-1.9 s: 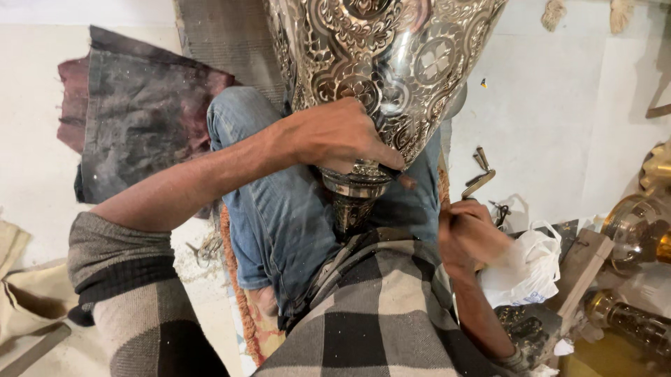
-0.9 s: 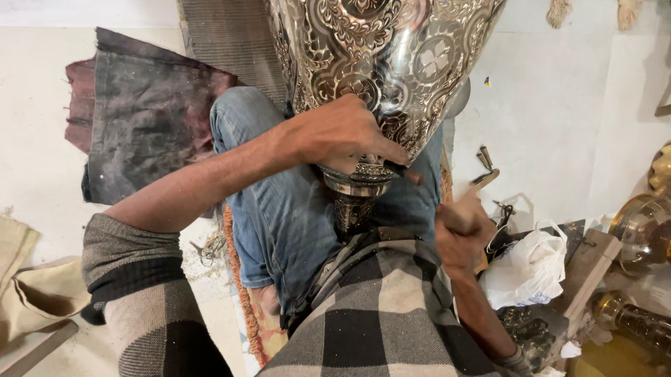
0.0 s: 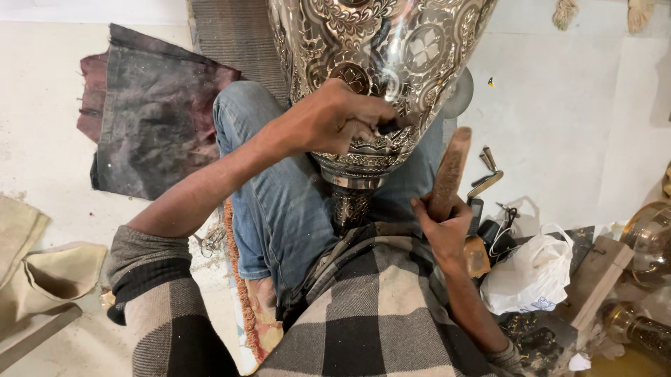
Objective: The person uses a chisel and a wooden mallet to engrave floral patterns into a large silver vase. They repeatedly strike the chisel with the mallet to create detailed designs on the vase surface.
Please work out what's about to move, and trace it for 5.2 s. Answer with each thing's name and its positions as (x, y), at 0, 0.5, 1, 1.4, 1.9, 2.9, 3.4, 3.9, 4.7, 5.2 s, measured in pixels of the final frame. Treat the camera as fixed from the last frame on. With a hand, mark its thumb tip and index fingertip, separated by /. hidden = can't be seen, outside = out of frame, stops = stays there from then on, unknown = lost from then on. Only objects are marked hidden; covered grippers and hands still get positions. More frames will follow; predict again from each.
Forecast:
small metal chisel: (396, 124) (394, 147) (391, 148) (390, 148) (393, 150) (396, 153) (407, 145) (407, 150) (405, 136) (406, 136)
wooden mallet stick: (448, 176) (438, 171) (441, 176) (444, 177) (460, 176) (440, 178) (511, 195) (492, 207) (448, 154) (459, 160)
large engraved silver vase: (373, 71) (372, 70) (368, 68) (366, 65) (368, 62) (370, 62) (377, 57) (378, 63) (387, 65) (387, 63)
left hand: (366, 127)/(402, 114) (354, 135)/(410, 142) (350, 132)/(406, 138) (351, 136)/(404, 143) (361, 132)/(410, 142) (361, 129)/(414, 141) (358, 130)/(419, 140) (363, 126)/(415, 145) (359, 125)/(411, 124) (363, 129)/(414, 122)
right hand: (404, 181)/(415, 183) (415, 184)/(433, 179) (445, 167)/(455, 179) (435, 162)/(450, 169) (434, 165)/(457, 157) (436, 158)/(454, 161) (437, 175)/(452, 178) (446, 172)/(461, 172) (427, 176)/(439, 173) (459, 170)/(467, 172)

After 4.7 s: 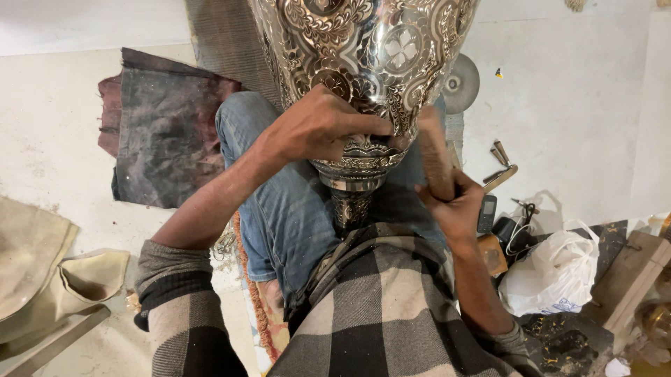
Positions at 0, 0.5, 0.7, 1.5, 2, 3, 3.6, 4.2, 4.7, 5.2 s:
small metal chisel: (386, 140) (385, 141) (383, 141) (386, 143) (387, 144) (393, 136) (398, 141) (388, 94) (391, 139) (390, 133)
wooden mallet stick: (435, 155) (447, 161) (439, 157) (501, 185) (439, 165) (439, 165) (514, 189) (460, 170) (439, 151) (468, 130)
left hand: (340, 132)/(389, 128) (343, 136)/(391, 127) (339, 140)/(391, 127) (340, 133)/(390, 128) (342, 143)/(393, 129) (345, 132)/(398, 122) (352, 133)/(405, 122) (371, 117)/(392, 83) (347, 122)/(396, 128) (347, 129)/(401, 123)
right hand: (415, 179)/(427, 175) (448, 171)/(455, 173) (449, 176)/(456, 173) (441, 177)/(456, 177) (435, 187)/(446, 180) (442, 176)/(454, 172) (442, 170)/(462, 170) (405, 187)/(417, 183) (418, 182)/(430, 179) (435, 167)/(446, 165)

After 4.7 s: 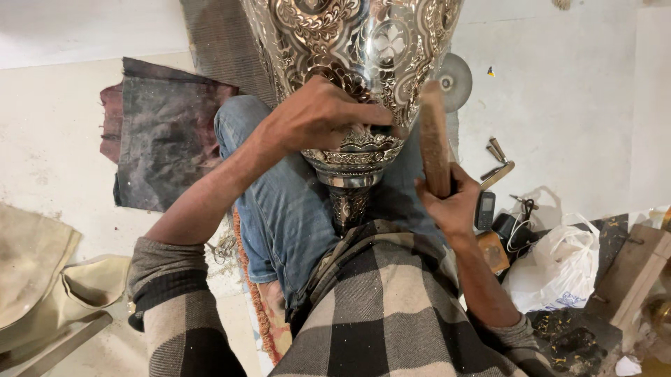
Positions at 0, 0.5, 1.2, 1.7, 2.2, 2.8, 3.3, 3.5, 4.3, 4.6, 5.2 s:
small metal chisel: (388, 130) (387, 123) (383, 125) (391, 127) (391, 129) (393, 131) (399, 120) (403, 120) (399, 108) (401, 94) (393, 109)
wooden mallet stick: (435, 141) (462, 119) (424, 118) (500, 134) (464, 142) (471, 167) (520, 151) (455, 148) (435, 125) (426, 126) (490, 72)
large engraved silver vase: (351, 69) (347, 67) (348, 63) (351, 57) (353, 59) (353, 46) (356, 54) (360, 52) stops
left hand: (344, 115)/(392, 118) (344, 122)/(396, 112) (339, 128)/(394, 111) (342, 124)/(399, 117) (343, 127)/(394, 115) (342, 122)/(402, 122) (351, 115)/(403, 108) (355, 117)/(407, 106) (366, 110)/(405, 92) (358, 103)/(399, 89) (351, 115)/(391, 95)
right hand: (416, 173)/(427, 170) (432, 158)/(442, 155) (428, 159)/(436, 152) (433, 157)/(443, 154) (429, 165)/(438, 169) (429, 165)/(436, 166) (432, 164)/(449, 160) (437, 160)/(448, 157) (439, 174)/(449, 169) (414, 173)/(434, 169) (459, 137)/(471, 122)

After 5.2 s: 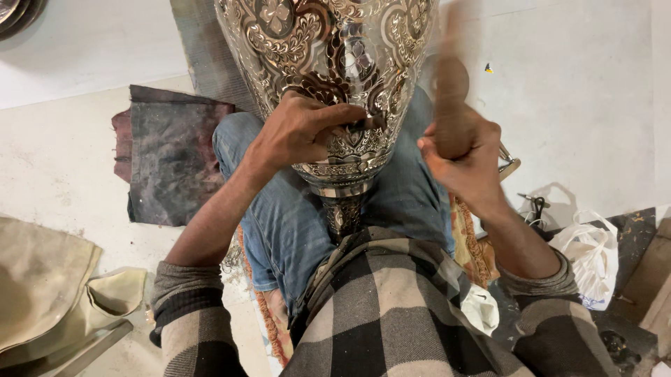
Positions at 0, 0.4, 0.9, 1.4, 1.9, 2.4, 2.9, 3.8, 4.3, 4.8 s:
small metal chisel: (364, 124) (367, 124) (367, 125) (366, 127) (367, 130) (369, 132) (368, 114) (371, 118) (359, 99) (367, 114)
wooden mallet stick: (452, 84) (433, 95) (405, 110) (431, 129) (435, 126) (407, 131) (507, 122) (415, 126) (440, 152) (422, 107)
large engraved silver vase: (330, 73) (331, 69) (332, 70) (332, 65) (331, 63) (331, 60) (331, 56) (332, 61) (334, 66) (317, 64)
left hand: (325, 131)/(359, 111) (324, 130)/(359, 112) (328, 134)/(365, 109) (327, 129)/(366, 114) (328, 133)/(371, 117) (330, 128)/(372, 120) (339, 115)/(368, 104) (327, 115)/(369, 107) (323, 105)/(359, 82) (338, 117)/(367, 101)
right hand: (428, 148)/(438, 133) (419, 149)/(426, 133) (420, 148)/(426, 138) (417, 149)/(426, 145) (420, 161)/(423, 155) (416, 169)/(426, 153) (424, 151)/(439, 149) (431, 174)/(441, 161) (393, 192)/(404, 180) (406, 166)/(419, 157)

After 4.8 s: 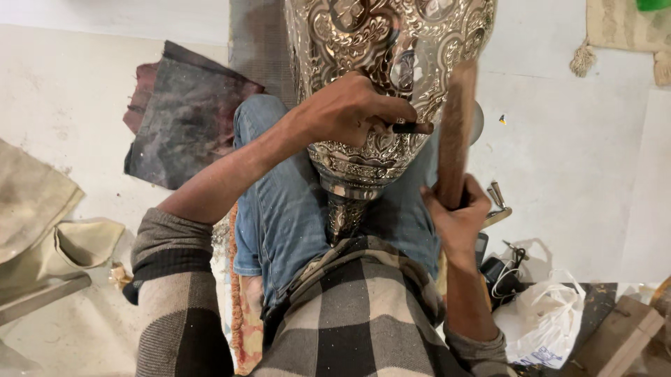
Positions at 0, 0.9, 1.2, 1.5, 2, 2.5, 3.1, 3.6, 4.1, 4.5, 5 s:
wooden mallet stick: (455, 136) (468, 122) (452, 139) (488, 139) (446, 154) (487, 162) (530, 145) (445, 132) (439, 148) (514, 158) (469, 137)
large engraved silver vase: (380, 71) (382, 66) (384, 64) (383, 65) (387, 61) (389, 64) (395, 64) (396, 67) (396, 68) (394, 63) (396, 60)
left hand: (381, 124)/(416, 116) (372, 124)/(419, 115) (363, 128)/(417, 121) (373, 118)/(416, 121) (386, 123)/(422, 127) (393, 124)/(418, 131) (378, 122)/(424, 116) (379, 125)/(427, 125) (386, 113)/(431, 116) (375, 118)/(425, 119) (380, 117)/(431, 118)
right hand: (426, 186)/(440, 181) (444, 177)/(454, 170) (438, 177)/(448, 172) (440, 180)/(452, 179) (437, 186)/(446, 184) (438, 182)/(447, 180) (446, 181)/(458, 180) (446, 182)/(454, 179) (415, 191)/(430, 192) (437, 183)/(449, 179) (442, 176)/(451, 177)

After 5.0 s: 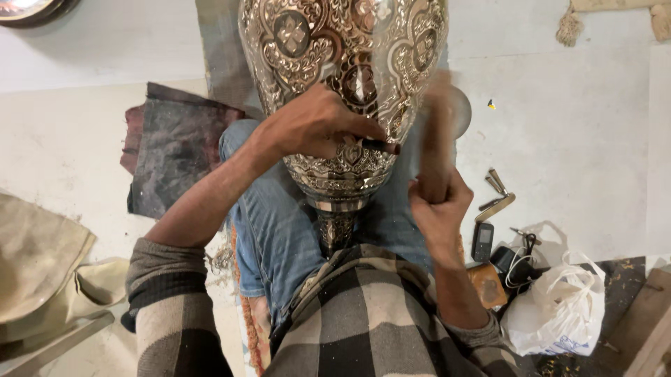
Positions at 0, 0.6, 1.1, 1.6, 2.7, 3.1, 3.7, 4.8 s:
small metal chisel: (381, 147) (379, 146) (380, 145) (383, 147) (391, 138) (389, 141) (385, 136) (369, 112)
wooden mallet stick: (436, 139) (460, 149) (421, 154) (446, 151) (439, 160) (507, 164) (434, 143) (419, 165)
large engraved silver vase: (342, 80) (340, 76) (342, 71) (346, 75) (348, 66) (349, 67) (346, 70) (348, 98)
left hand: (339, 136)/(386, 132) (344, 130)/(382, 134) (346, 129)/(385, 133) (351, 135)/(385, 133) (341, 137)/(396, 124) (338, 136)/(390, 128) (342, 130)/(388, 130) (340, 112)/(375, 96)
right hand: (416, 182)/(424, 182) (415, 183)/(426, 181) (412, 184)/(422, 182) (415, 178)/(424, 181) (422, 183)/(431, 179) (422, 181)/(430, 179) (420, 192)/(430, 187) (394, 204)/(408, 200)

